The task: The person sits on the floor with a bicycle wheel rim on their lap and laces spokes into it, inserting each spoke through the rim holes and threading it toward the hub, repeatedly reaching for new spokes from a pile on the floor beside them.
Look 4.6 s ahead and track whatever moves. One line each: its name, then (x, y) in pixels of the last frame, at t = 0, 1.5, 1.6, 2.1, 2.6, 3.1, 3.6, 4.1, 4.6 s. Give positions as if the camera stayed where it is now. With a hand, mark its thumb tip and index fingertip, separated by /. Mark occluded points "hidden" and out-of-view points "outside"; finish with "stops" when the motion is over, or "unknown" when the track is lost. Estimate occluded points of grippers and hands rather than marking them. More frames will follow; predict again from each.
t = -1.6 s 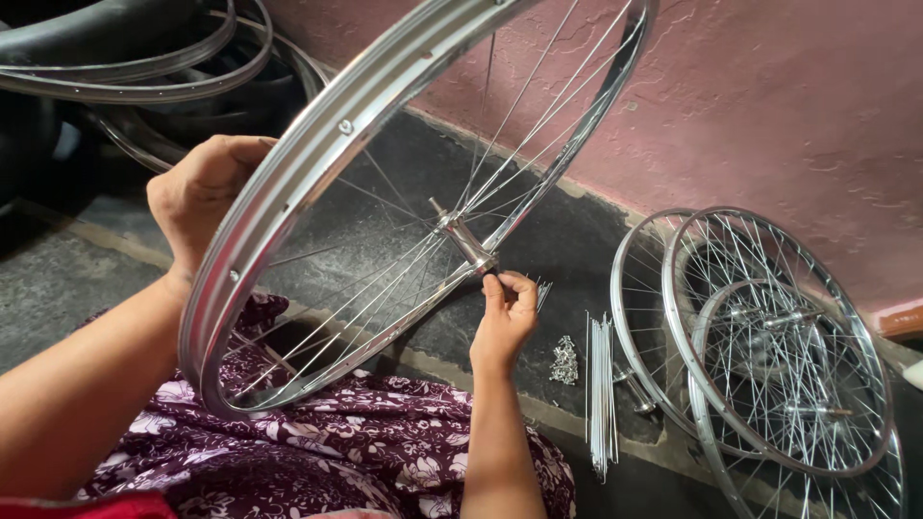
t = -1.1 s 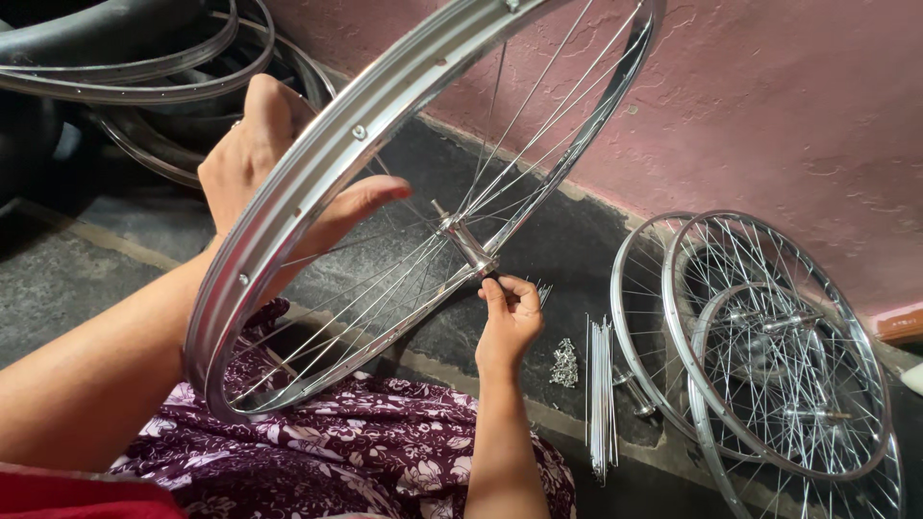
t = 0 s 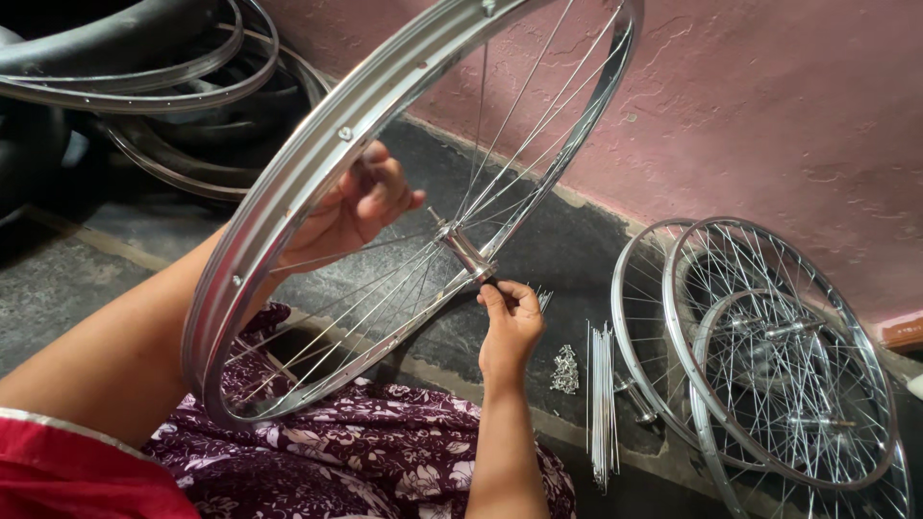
partly laced silver bicycle wheel: (430, 209) (432, 193) (438, 188) (450, 185) (431, 204) (374, 222) (326, 261) (314, 249) (385, 226)
left hand: (343, 187)/(383, 159) (228, 287)/(275, 256) (243, 249)/(292, 221) (265, 199)/(311, 181) (247, 295)/(277, 285) (232, 300)/(239, 219) (187, 344)/(246, 329) (157, 393)/(203, 366) (428, 392)/(439, 342)
right hand: (486, 287)/(498, 283) (564, 351)/(568, 356) (567, 351)/(569, 358) (572, 351)/(571, 352) (448, 307)/(450, 302) (375, 289)/(378, 284) (365, 295)/(369, 288) (392, 385)/(393, 376) (321, 466)/(327, 457)

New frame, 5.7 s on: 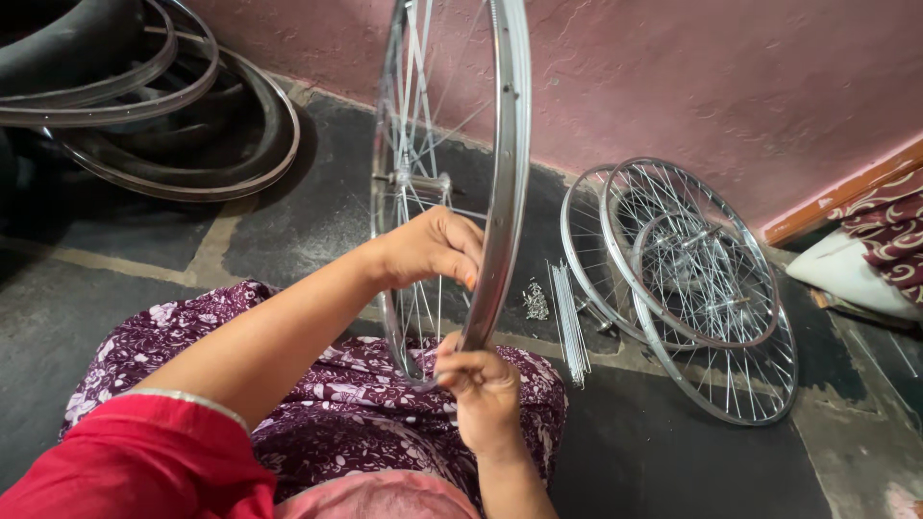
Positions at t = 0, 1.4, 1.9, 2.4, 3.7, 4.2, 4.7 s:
partly laced silver bicycle wheel: (450, 185) (418, 175) (417, 174) (412, 167) (421, 172) (440, 171) (458, 171)
left hand: (470, 286)/(480, 278) (467, 258)/(473, 261) (467, 257)/(471, 260) (464, 267)/(474, 262) (471, 261)/(469, 269) (480, 263)/(480, 272) (488, 263)/(497, 258)
right hand: (442, 378)/(441, 367) (482, 269)/(491, 267) (476, 266)/(480, 259) (476, 286)/(474, 267) (490, 277)/(489, 268) (490, 286)/(492, 278) (514, 269)/(518, 256)

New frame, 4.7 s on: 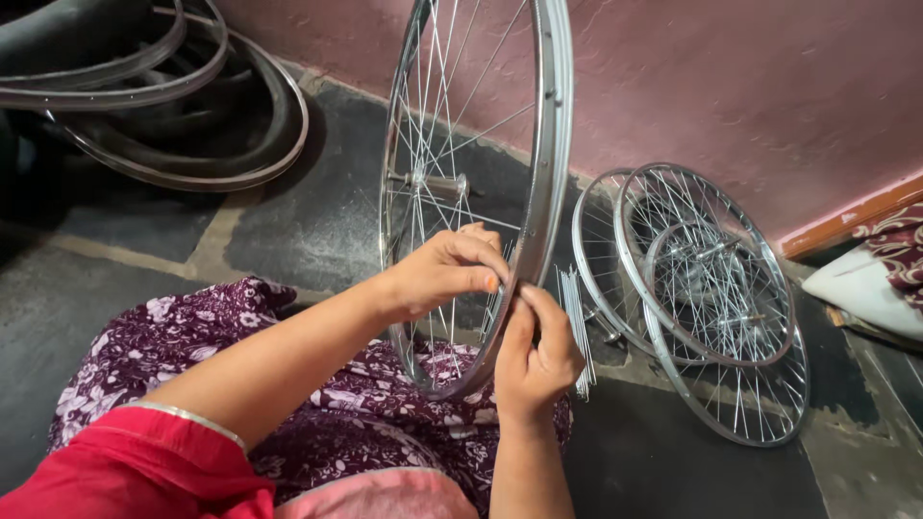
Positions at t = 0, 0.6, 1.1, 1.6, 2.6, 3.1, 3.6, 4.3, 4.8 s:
partly laced silver bicycle wheel: (472, 187) (468, 187) (462, 188) (459, 186) (447, 191) (452, 188) (451, 187) stops
left hand: (499, 288)/(509, 282) (505, 288)/(514, 288) (498, 297)/(504, 299) (498, 299)/(503, 300) (483, 294)/(490, 293) (495, 283)/(505, 281) (495, 281)/(508, 281) (498, 278)/(509, 281) (486, 282)/(502, 275)
right hand: (527, 297)/(532, 284) (549, 304)/(555, 294) (525, 376)/(522, 371) (405, 431)/(401, 427) (493, 397)/(499, 384) (523, 305)/(526, 291) (506, 289)/(507, 278) (504, 291)/(506, 289) (501, 299)/(497, 288)

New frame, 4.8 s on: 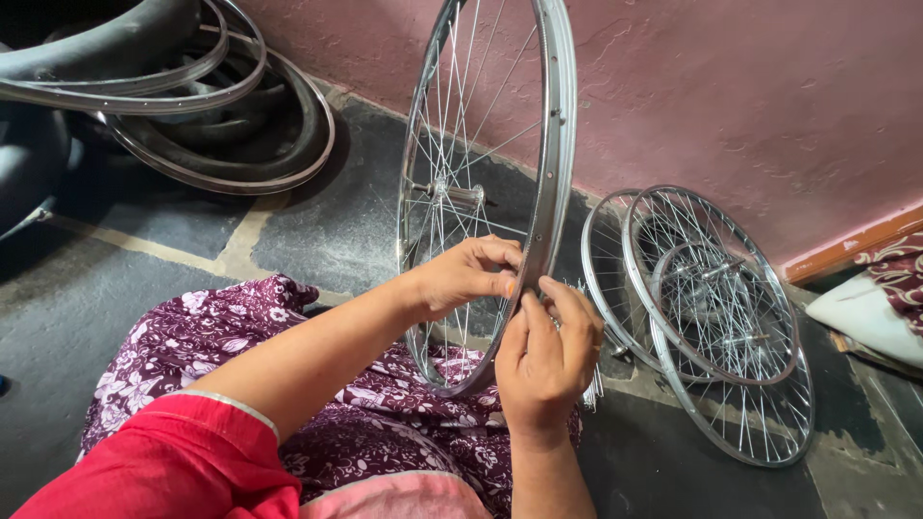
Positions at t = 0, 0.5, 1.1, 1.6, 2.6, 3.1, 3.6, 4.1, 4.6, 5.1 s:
partly laced silver bicycle wheel: (483, 192) (487, 191) (487, 193) (479, 194) (465, 182) (464, 164) (463, 179) (448, 157) (436, 141) (413, 142)
left hand: (515, 287)/(530, 281) (516, 288)/(528, 293) (521, 291)/(530, 296) (518, 286)/(527, 295) (500, 270)/(483, 207) (388, 234)/(402, 187) (402, 243)/(382, 189) (363, 252)/(373, 168) (317, 200)/(323, 124) (287, 188)/(288, 104)
right hand: (532, 302)/(530, 291) (527, 314)/(536, 294) (514, 348)/(548, 318) (432, 387)/(457, 356) (406, 384)/(413, 357) (403, 376)/(408, 352) (405, 375)/(406, 359) (504, 325)/(514, 321) (506, 323)/(511, 325) (556, 271)/(549, 266)

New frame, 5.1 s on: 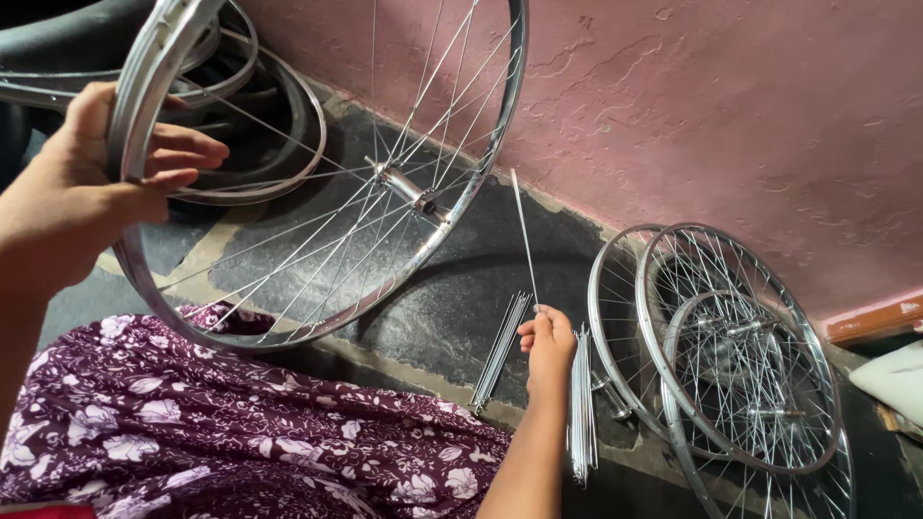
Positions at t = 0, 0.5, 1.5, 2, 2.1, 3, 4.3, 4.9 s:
partly laced silver bicycle wheel: (346, 159) (350, 163) (347, 157) (364, 166) (373, 170) (375, 186) (346, 189) (350, 186)
thin steel spoke: (525, 238) (505, 219) (492, 257) (505, 260) (498, 258) (356, 161) (307, 108) hidden
left hand: (163, 207)/(167, 101) (161, 204)/(163, 97) (165, 209)/(167, 102) (191, 227)/(198, 119) (195, 234)/(208, 126) (253, 128)/(284, 153) (305, 69)/(264, 54) (344, 71)/(341, 53)
right hand: (542, 317)/(534, 309) (534, 306)/(524, 297) (555, 319)/(545, 310) (567, 303)/(569, 300) (558, 303)/(554, 296) (408, 231)/(447, 211) (396, 230)/(427, 209) (399, 232)/(430, 211)

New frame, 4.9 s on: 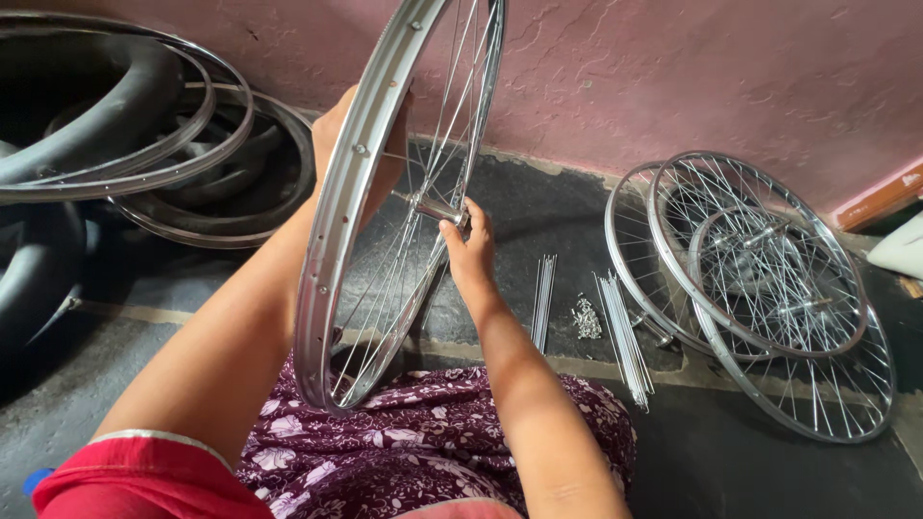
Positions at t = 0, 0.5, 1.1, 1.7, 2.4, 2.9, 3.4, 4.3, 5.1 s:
partly laced silver bicycle wheel: (407, 195) (408, 198) (406, 199) (405, 198) (406, 203) (413, 210) (418, 209) (448, 200) (450, 182)
left hand: (406, 102)/(402, 88) (398, 105)/(406, 86) (348, 106)/(336, 100) (421, 96)/(416, 96) (327, 263)/(358, 243) (344, 332)/(347, 286) (343, 362)/(359, 341) (391, 269)/(428, 224) (395, 226)/(410, 206)
right hand: (444, 224)/(465, 200) (446, 224)/(467, 201) (445, 225)/(467, 201) (444, 227)/(467, 201) (449, 230)/(469, 198) (464, 229)/(457, 218) (460, 236)/(451, 224) (586, 319)/(582, 316) (582, 303)/(584, 302)

